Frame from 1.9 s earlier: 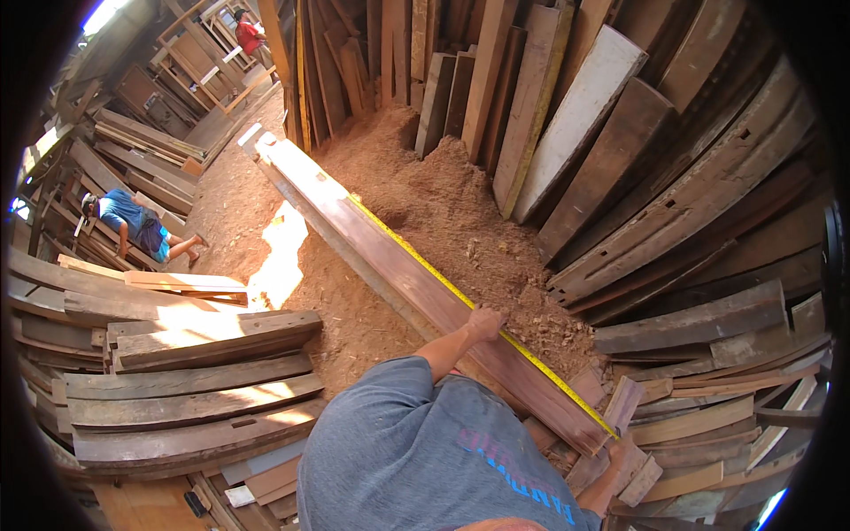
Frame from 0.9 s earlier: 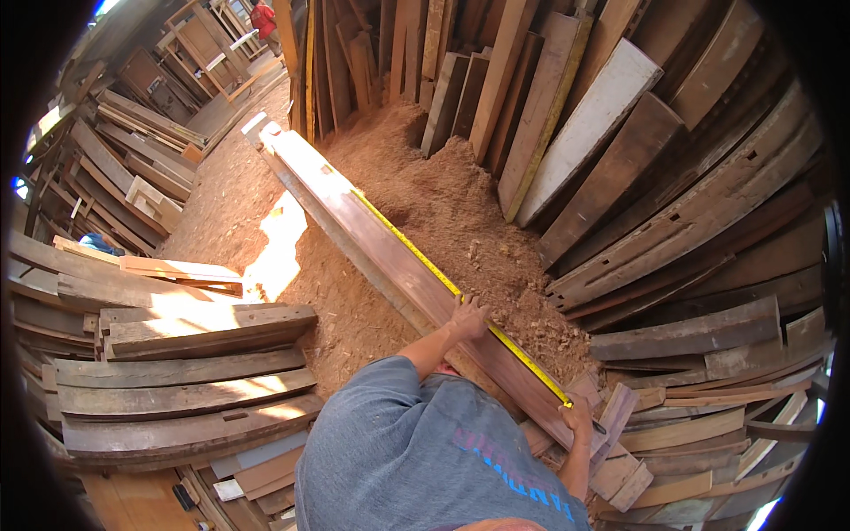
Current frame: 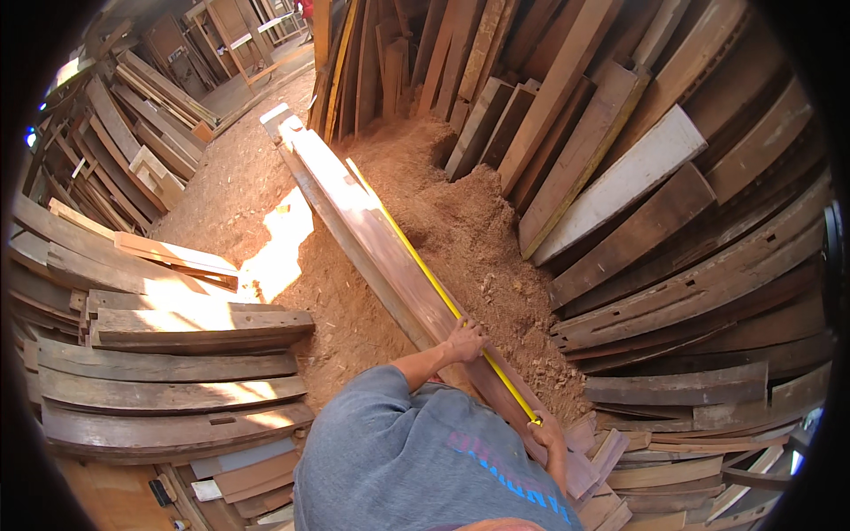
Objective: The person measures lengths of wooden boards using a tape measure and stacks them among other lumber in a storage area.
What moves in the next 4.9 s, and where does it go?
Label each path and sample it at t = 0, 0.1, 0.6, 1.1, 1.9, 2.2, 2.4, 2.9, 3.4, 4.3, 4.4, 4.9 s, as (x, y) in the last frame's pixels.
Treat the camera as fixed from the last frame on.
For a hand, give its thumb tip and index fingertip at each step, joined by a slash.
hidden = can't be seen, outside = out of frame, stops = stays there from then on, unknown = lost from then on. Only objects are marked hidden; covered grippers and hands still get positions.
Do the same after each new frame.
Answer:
yellow and black tape measure: (537, 422) (532, 418) (511, 395) (506, 383) (504, 382) (504, 381) (507, 388) (507, 387) hidden hidden hidden (478, 423)
reddish planed wooden board: (503, 396) (503, 396) (503, 396) (503, 396) (503, 396) (503, 396) (503, 396) (503, 396) (503, 396) (505, 398) (505, 417) (498, 414)
left hand: (478, 356)/(483, 343) (478, 355)/(482, 343) (472, 351)/(475, 343) (467, 336)/(470, 326) (470, 330)/(477, 329) (470, 328)/(475, 327) (473, 326)/(475, 323) (474, 321)/(475, 318) (473, 322)/(476, 317) (466, 329)/(458, 315) (468, 330)/(462, 317) (456, 320)/(455, 315)
right hand: (527, 425)/(534, 413) (523, 420)/(529, 409) (501, 398)/(508, 390) (498, 386)/(506, 380) (502, 380)/(509, 378) (503, 383)/(508, 383) (505, 382)/(510, 381) (509, 378)/(509, 379) (520, 416)/(514, 417) (512, 409)/(504, 411) (511, 418)/(502, 420) (505, 413)/(495, 418)

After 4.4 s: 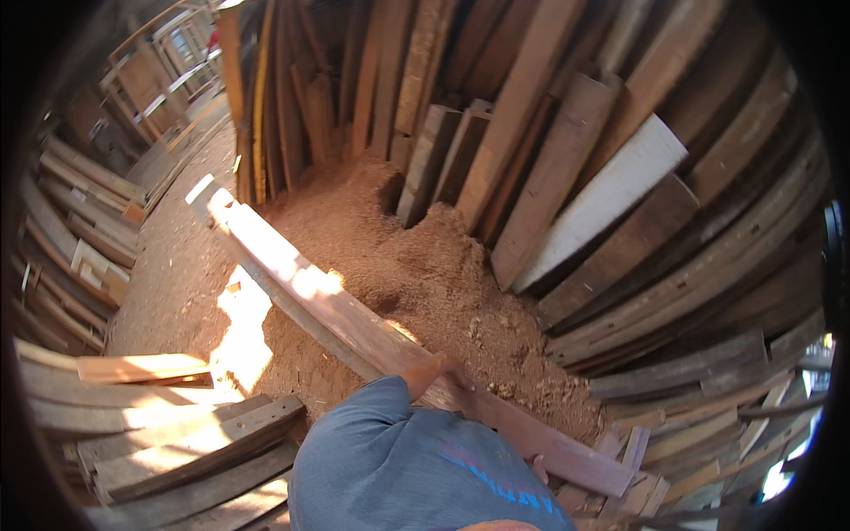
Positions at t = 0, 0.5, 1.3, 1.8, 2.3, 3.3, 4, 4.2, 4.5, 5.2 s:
reddish planed wooden board: (521, 433) (536, 437) (547, 439) stops
left hand: (470, 390)/(456, 375) (456, 387)/(450, 378) (441, 398)/(435, 374) stops

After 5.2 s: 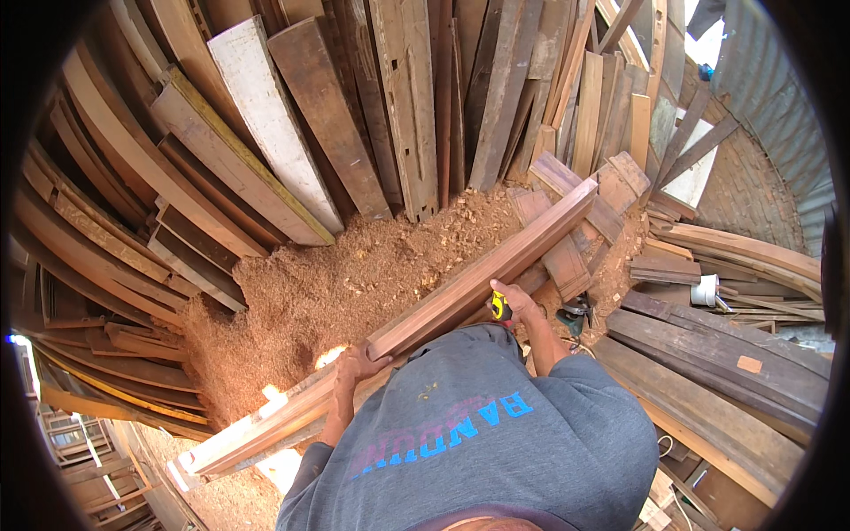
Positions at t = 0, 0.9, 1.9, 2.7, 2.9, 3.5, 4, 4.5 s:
yellow and black tape measure: (499, 307) (499, 305) (499, 305) (500, 305) (500, 305) (499, 305) (515, 308) (556, 271)
reddish planed wooden board: (489, 272) (489, 271) (488, 271) (489, 270) (489, 270) (488, 270) (495, 277) (518, 261)
left hand: (390, 361)/(368, 350) (390, 361)/(366, 349) (389, 360)/(367, 349) (389, 359)/(367, 349) (389, 359)/(367, 349) (389, 360)/(366, 348) (394, 369)/(372, 361) (417, 354)/(398, 334)
right hand: (493, 280)/(491, 298) (492, 280)/(491, 296) (493, 279)/(491, 296) (492, 279)/(491, 295) (492, 279)/(491, 295) (492, 279)/(491, 295) (508, 278)/(504, 289) (561, 245)/(556, 246)

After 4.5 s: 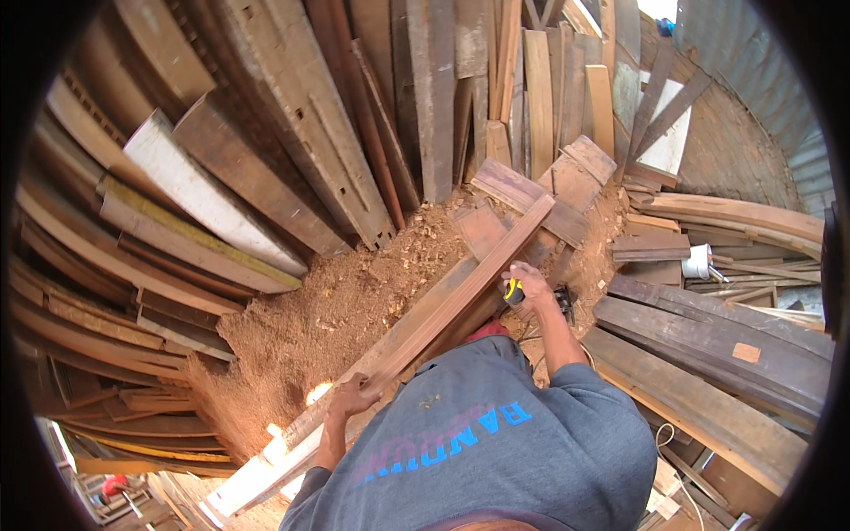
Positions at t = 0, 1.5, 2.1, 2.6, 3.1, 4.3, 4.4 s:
yellow and black tape measure: (513, 291) (550, 225) (550, 229) (515, 285) hidden (464, 347) (466, 350)
reddish planed wooden board: (467, 289) (496, 260) (496, 259) (489, 268) (427, 318) (447, 301) (446, 300)
left hand: (380, 395)/(363, 375) (458, 323)/(438, 307) (460, 319)/(438, 302) (456, 321)/(434, 294) (385, 393)/(362, 375) (368, 397)/(347, 392) (366, 396)/(345, 390)
right hand: (513, 263)/(512, 262) (544, 205)/(543, 211) (547, 202)/(546, 210) (510, 252)/(513, 261) (485, 248)/(489, 245) (458, 323)/(456, 328) (456, 325)/(454, 330)

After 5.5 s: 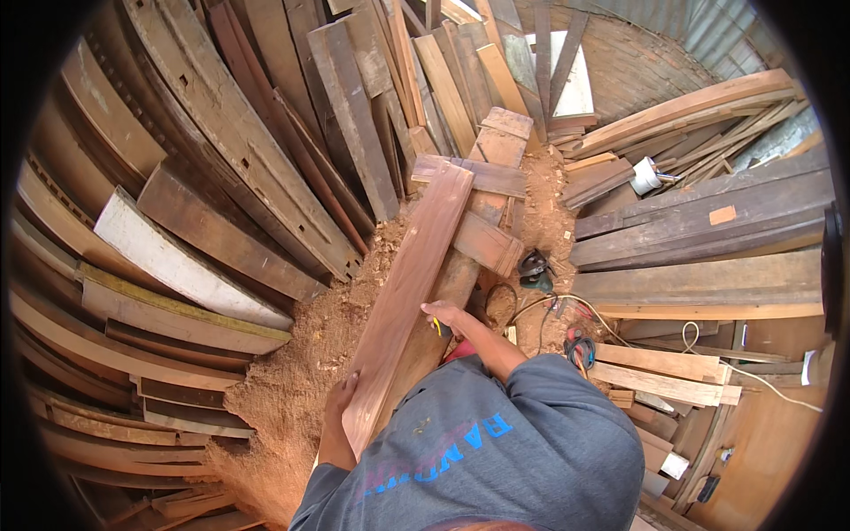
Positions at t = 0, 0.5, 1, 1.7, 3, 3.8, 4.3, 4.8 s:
yellow and black tape measure: (438, 325) (444, 333) (457, 333) (459, 331) hidden hidden hidden hidden
reddish planed wooden board: (408, 292) (426, 291) (436, 292) (434, 292) (428, 292) (445, 244) stops
left hand: (355, 375)/(349, 381) (368, 379)/(367, 383) (378, 384)/(373, 391) (378, 382)/(372, 394) (367, 380)/(364, 391) (461, 299)/(444, 268) (461, 275)/(451, 238) (466, 270)/(459, 234)
right hand: (420, 307)/(424, 313) (427, 311)/(435, 320) (439, 315)/(450, 320) (440, 314)/(453, 323) (471, 340)/(483, 343) (560, 346)/(563, 354) (548, 347)/(546, 351) (579, 327)/(579, 331)

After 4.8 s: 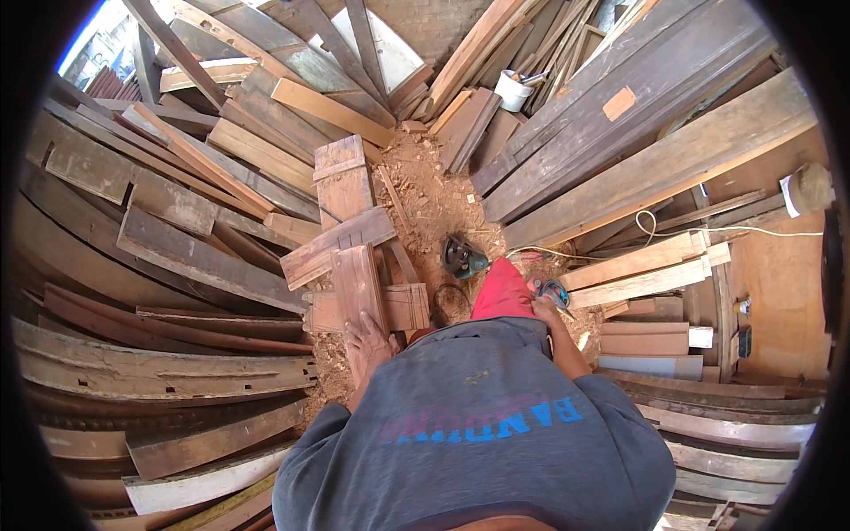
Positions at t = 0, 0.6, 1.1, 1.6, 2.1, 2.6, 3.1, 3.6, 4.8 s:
yellow and black tape measure: hidden hidden hidden (575, 162) (601, 100) (594, 96) (586, 91) (613, 78) (617, 72)
left hand: (390, 339)/(362, 315) (390, 333)/(362, 306) (383, 335)/(351, 308) (380, 290)/(346, 282) (411, 119)/(401, 113) (410, 91)/(406, 86) (443, 94)/(446, 90) (488, 55)/(487, 52) outside
right hand: (529, 301)/(532, 301) (526, 299)/(529, 300) (524, 259)/(528, 261) (571, 146)/(572, 136) (593, 83)/(622, 100) (586, 92)/(618, 99) (579, 90)/(611, 95) (602, 72)/(636, 82) (608, 69)/(640, 78)

